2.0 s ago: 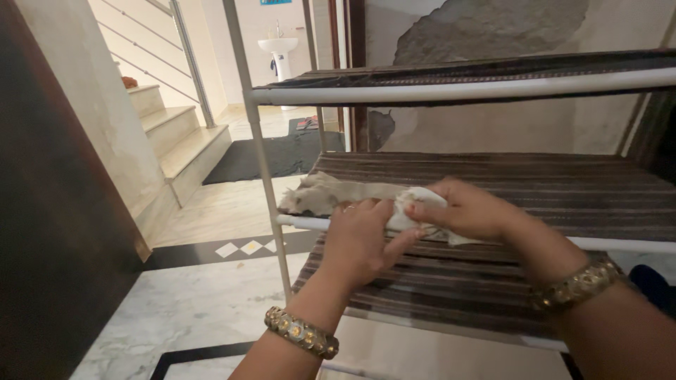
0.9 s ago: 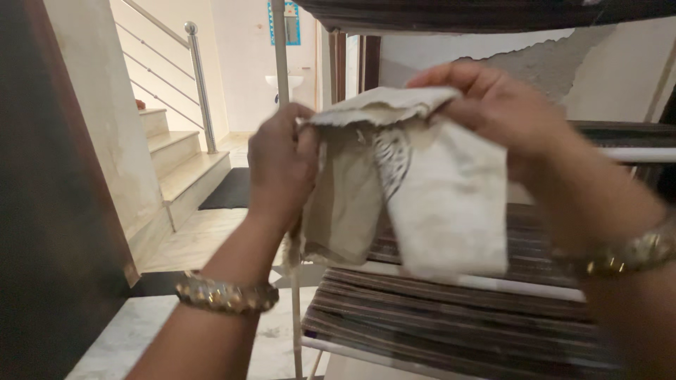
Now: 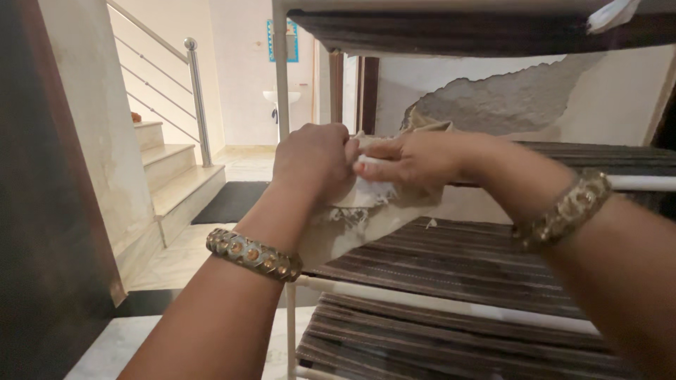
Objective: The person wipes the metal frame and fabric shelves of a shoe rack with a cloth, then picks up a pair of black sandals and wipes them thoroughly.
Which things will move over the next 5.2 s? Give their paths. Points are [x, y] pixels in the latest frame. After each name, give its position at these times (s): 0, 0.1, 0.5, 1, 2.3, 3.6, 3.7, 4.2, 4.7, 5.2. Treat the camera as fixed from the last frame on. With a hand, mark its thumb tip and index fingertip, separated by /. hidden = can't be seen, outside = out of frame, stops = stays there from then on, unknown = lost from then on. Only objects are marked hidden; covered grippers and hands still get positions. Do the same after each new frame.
off-white cleaning cloth: [370, 201] [370, 198] [370, 198] [381, 191] [372, 131] [396, 144] [385, 144] [550, 152] [423, 155] [389, 142]
left hand: [355, 143]/[344, 153] [357, 139]/[344, 153] [361, 137]/[341, 154] [383, 135]/[344, 142] [378, 155]/[349, 143] [366, 144]/[345, 167] [364, 143]/[346, 162] [361, 147]/[345, 172] [362, 141]/[340, 164] [364, 141]/[342, 179]
right hand: [358, 173]/[358, 154] [364, 166]/[365, 156] [370, 156]/[390, 175] [435, 158]/[408, 152] [367, 151]/[351, 139] [417, 155]/[398, 134] [405, 155]/[383, 140] [567, 165]/[571, 158] [436, 164]/[425, 156] [410, 160]/[389, 152]

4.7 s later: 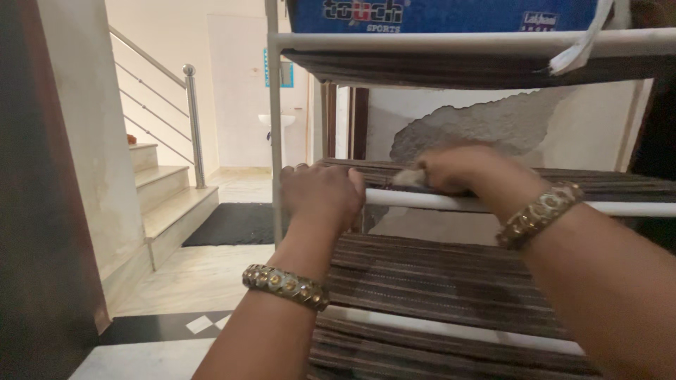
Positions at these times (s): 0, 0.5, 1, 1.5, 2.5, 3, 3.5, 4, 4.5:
off-white cleaning cloth: [410, 177] [376, 167] [423, 169] [385, 145] [351, 242] [336, 243] [338, 278] [344, 306] [359, 303]
left hand: [351, 167]/[331, 187] [353, 167]/[333, 201] [355, 164]/[344, 173] [345, 229]/[326, 174] [334, 293]/[313, 260] [344, 320]/[299, 266] [318, 340]/[279, 299] [331, 356]/[332, 317] [335, 357]/[320, 307]
right hand: [422, 187]/[412, 178] [396, 184]/[377, 176] [456, 187]/[414, 173] [359, 199]/[346, 179] [363, 262]/[344, 250] [351, 272]/[324, 258] [330, 326]/[324, 315] [345, 335]/[325, 314] [361, 299]/[353, 297]

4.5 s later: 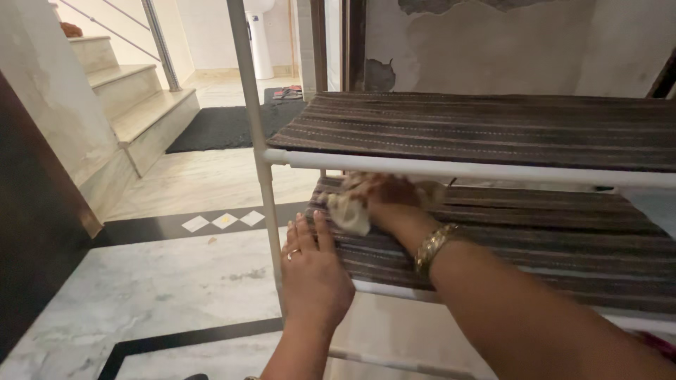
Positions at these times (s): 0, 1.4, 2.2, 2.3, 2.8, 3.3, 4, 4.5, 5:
off-white cleaning cloth: [359, 203] [381, 216] [513, 232] [549, 233] [492, 233] [365, 228] [335, 253] [352, 295] [349, 277]
left hand: [333, 260]/[312, 208] [346, 248]/[320, 201] [498, 274]/[460, 245] [507, 279]/[469, 250] [439, 268]/[412, 253] [324, 267]/[320, 208] [299, 316]/[300, 291] [312, 337]/[322, 315] [336, 324]/[322, 267]
right hand: [362, 198]/[353, 197] [349, 239]/[341, 221] [519, 261]/[495, 243] [555, 264]/[530, 238] [446, 258]/[455, 240] [329, 269]/[334, 245] [328, 312]/[308, 295] [341, 320]/[341, 290] [328, 317]/[326, 295]

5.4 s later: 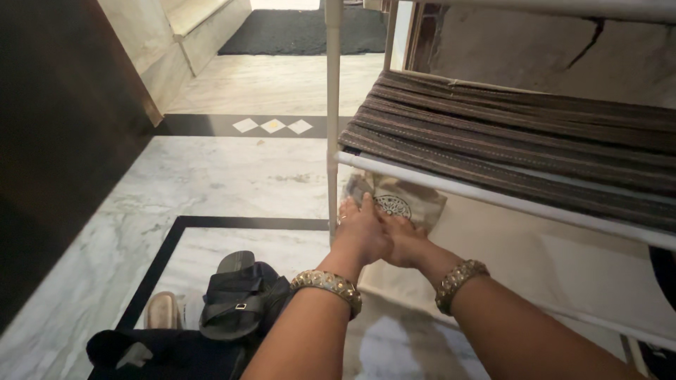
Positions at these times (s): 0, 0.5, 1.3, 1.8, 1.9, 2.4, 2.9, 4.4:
off-white cleaning cloth: [396, 203] [396, 199] [392, 196] [481, 210] [481, 211] [458, 218] [538, 237] [379, 207]
left hand: [384, 237]/[363, 192] [381, 234]/[371, 185] [394, 246]/[371, 209] [394, 243]/[382, 218] [394, 241]/[384, 219] [465, 258]/[418, 229] [559, 307]/[518, 272] [362, 242]/[363, 204]
right hand: [365, 248]/[371, 207] [376, 239]/[368, 216] [407, 202]/[406, 195] [490, 223]/[508, 210] [478, 228]/[498, 215] [451, 256]/[443, 232] [551, 270]/[542, 258] [360, 240]/[358, 212]

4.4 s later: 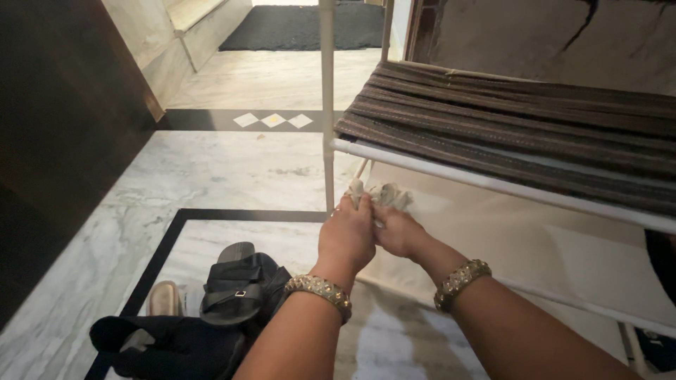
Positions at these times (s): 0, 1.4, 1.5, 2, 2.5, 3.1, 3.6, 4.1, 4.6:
off-white cleaning cloth: [380, 198] [546, 230] [537, 230] [431, 212] [399, 201] [345, 193] [325, 159] [330, 177] [328, 211]
left hand: [363, 232]/[365, 195] [523, 292]/[501, 270] [510, 282]/[486, 265] [432, 265]/[399, 227] [410, 223]/[385, 165] [331, 188]/[345, 169] [306, 146]/[299, 115] [340, 179]/[328, 161] [343, 215]/[319, 196]
right hand: [362, 230]/[359, 203] [551, 263]/[553, 247] [522, 259]/[527, 258] [424, 235]/[425, 234] [412, 183]/[383, 193] [347, 219]/[336, 188] [346, 217]/[347, 171] [331, 231]/[338, 175] [331, 251]/[337, 205]

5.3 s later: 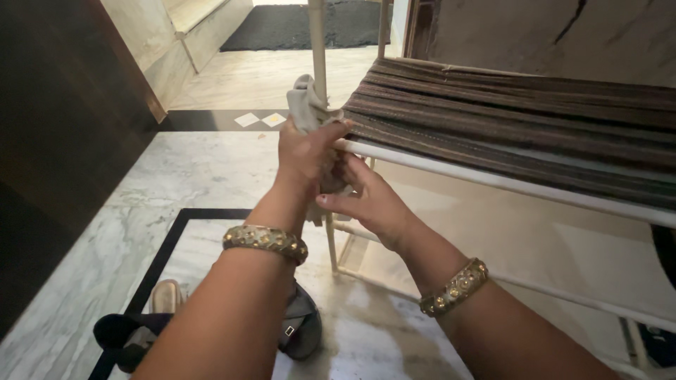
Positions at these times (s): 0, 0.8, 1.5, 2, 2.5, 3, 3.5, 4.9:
off-white cleaning cloth: [315, 127] [329, 190] [339, 171] [341, 217] [383, 221] [486, 220] [483, 212] [507, 214]
left hand: [342, 120]/[332, 113] [314, 160]/[342, 178] [310, 102]/[324, 123] [340, 192]/[330, 198] [401, 205]/[389, 202] [439, 235]/[424, 206] [452, 260]/[423, 236] [483, 256]/[453, 237]
right hand: [323, 199]/[326, 151] [330, 263]/[331, 205] [339, 241]/[334, 205] [362, 241]/[360, 199] [385, 244]/[395, 201] [468, 217]/[520, 195] [459, 240]/[458, 219] [519, 252]/[498, 239]

